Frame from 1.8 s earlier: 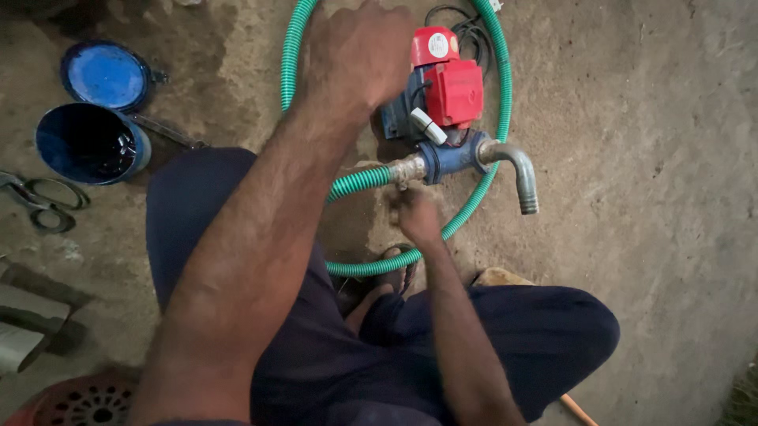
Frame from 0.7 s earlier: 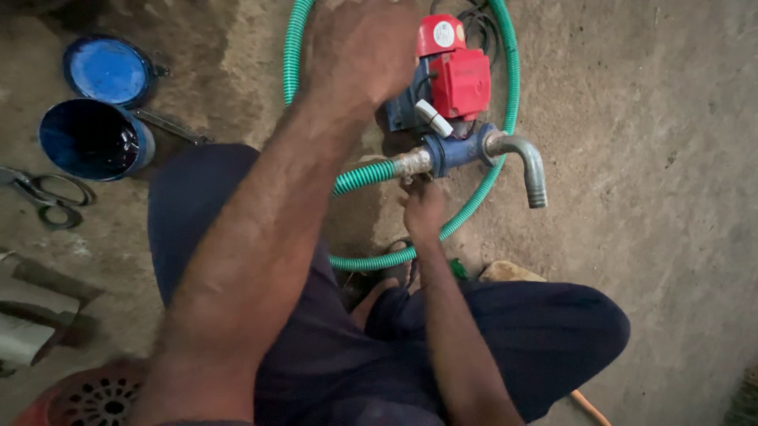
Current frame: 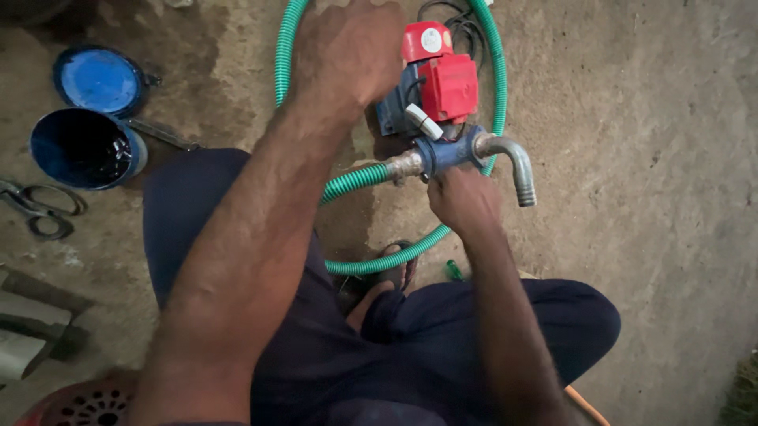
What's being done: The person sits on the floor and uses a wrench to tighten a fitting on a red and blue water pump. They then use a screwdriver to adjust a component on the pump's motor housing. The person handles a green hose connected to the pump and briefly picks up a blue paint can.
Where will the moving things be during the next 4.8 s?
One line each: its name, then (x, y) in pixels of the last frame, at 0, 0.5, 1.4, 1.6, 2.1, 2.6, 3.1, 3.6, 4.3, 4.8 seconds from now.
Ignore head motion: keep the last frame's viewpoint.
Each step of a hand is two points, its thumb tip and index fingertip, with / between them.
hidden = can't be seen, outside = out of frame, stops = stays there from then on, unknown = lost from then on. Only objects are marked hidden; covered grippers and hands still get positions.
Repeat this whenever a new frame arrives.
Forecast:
small silver open-ended wrench: (430, 181) (428, 184) (425, 187) (427, 187) (434, 184) (419, 187) (408, 212) (527, 109) (394, 118) (394, 124)
left hand: (381, 42)/(381, 36) (387, 41)/(387, 34) (385, 35)/(385, 25) (390, 48)/(391, 33) (389, 43)/(389, 27) (384, 44)/(383, 32) (385, 79)/(384, 74) (470, 151)/(512, 83) (396, 98)/(392, 102) (396, 102)/(402, 114)
right hand: (432, 179)/(442, 186) (384, 213)/(379, 197) (418, 195)/(422, 200) (398, 182)/(393, 172) (438, 190)/(447, 195) (407, 193)/(407, 189) (417, 220)/(419, 213) (539, 126)/(541, 105) (483, 137)/(511, 106) (484, 139)/(512, 110)

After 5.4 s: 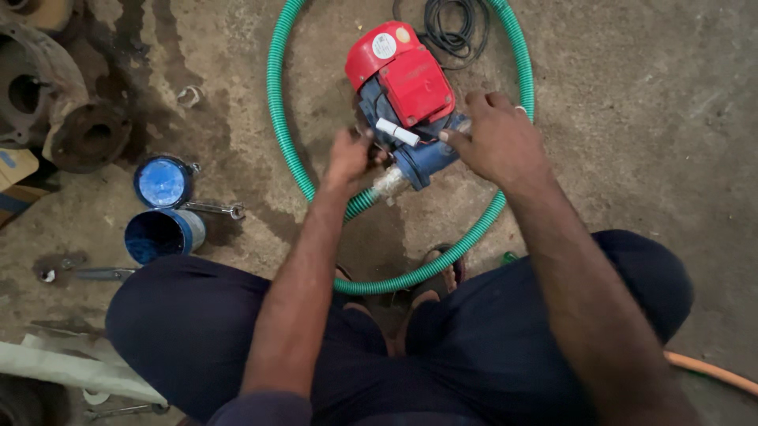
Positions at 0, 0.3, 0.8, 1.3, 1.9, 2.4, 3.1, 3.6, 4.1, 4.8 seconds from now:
small silver open-ended wrench: (372, 143) (359, 127) (372, 150) (371, 149) (371, 149) (377, 152) (363, 136) (373, 151) stops
left hand: (374, 125)/(380, 132) (358, 120)/(353, 106) (367, 137)/(376, 147) (399, 150)/(393, 142) (365, 134)/(376, 144) (381, 144)/(391, 151) (364, 131)/(353, 119) (374, 136)/(383, 143) (380, 134)/(379, 125) (372, 139)/(378, 146)

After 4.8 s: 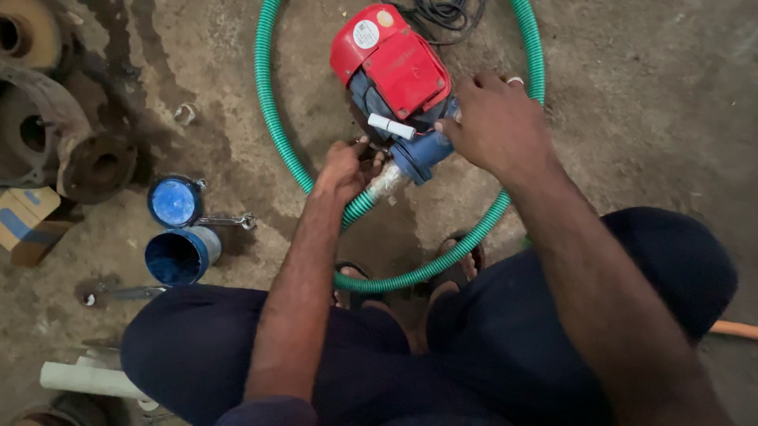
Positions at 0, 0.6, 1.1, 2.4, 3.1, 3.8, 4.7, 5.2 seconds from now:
small silver open-ended wrench: (368, 146) (340, 132) (368, 145) (373, 149) (358, 139) (368, 133) (370, 144) (348, 130)
left hand: (367, 134)/(375, 141) (333, 130)/(325, 119) (364, 133)/(373, 138) (375, 135)/(381, 138) (345, 124)/(353, 130) (369, 116)/(379, 122) (366, 132)/(375, 140) (339, 126)/(332, 115)

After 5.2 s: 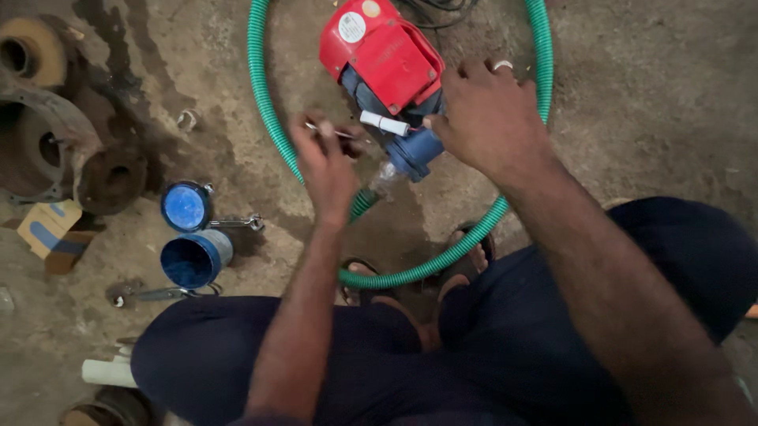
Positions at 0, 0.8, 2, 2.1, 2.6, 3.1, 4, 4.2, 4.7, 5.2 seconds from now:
small silver open-ended wrench: (336, 133) (357, 137) (350, 138) (350, 139) (371, 143) (358, 143) (342, 137) (338, 136) (373, 144) (351, 146)
left hand: (326, 129)/(320, 118) (346, 128)/(341, 122) (356, 123)/(351, 119) (347, 124)/(343, 120) (370, 124)/(378, 133) (365, 136)/(361, 131) (395, 154)/(393, 149) (321, 120)/(327, 119) (365, 126)/(377, 133) (345, 134)/(351, 130)

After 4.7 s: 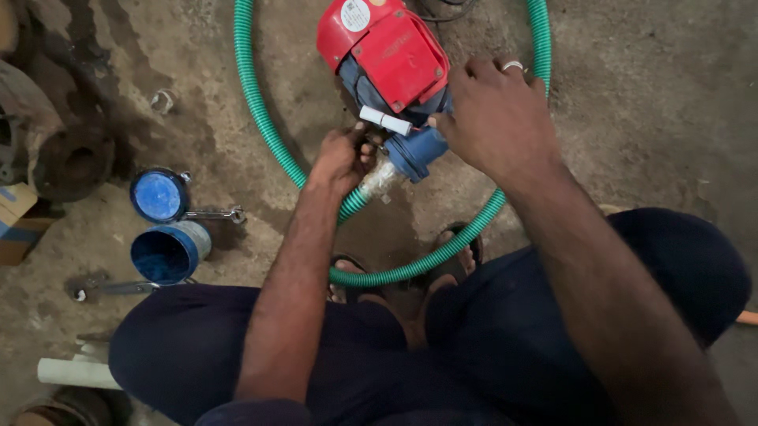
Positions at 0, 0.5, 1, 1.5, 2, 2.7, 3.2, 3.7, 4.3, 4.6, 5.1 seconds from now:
small silver open-ended wrench: (370, 140) (353, 144) (369, 140) (366, 138) (362, 137) (338, 132) (368, 141) (370, 140) (328, 125) (349, 143) (365, 135)
left hand: (361, 120)/(374, 129) (347, 131)/(352, 127) (364, 124)/(372, 129) (390, 155)/(386, 149) (355, 120)/(368, 128) (321, 117)/(327, 123) (368, 124)/(376, 128) (371, 120)/(381, 119) (316, 115)/(317, 111) (325, 110)/(339, 112) (346, 111)/(356, 112)

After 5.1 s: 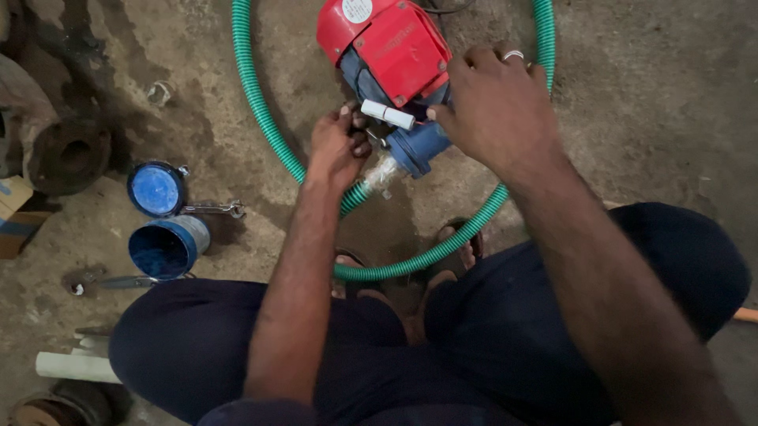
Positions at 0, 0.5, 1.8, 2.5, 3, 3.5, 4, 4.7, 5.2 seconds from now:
small silver open-ended wrench: (366, 130) (372, 134) (370, 130) (366, 125) (353, 124) (374, 133) (359, 132) (374, 133) (336, 112)
left hand: (347, 106)/(358, 106) (366, 121)/(371, 115) (362, 108)/(367, 109) (358, 106)/(353, 101) (338, 103)/(334, 96) (374, 115)/(379, 117) (354, 112)/(344, 107) (369, 114)/(373, 112) (323, 96)/(316, 89)

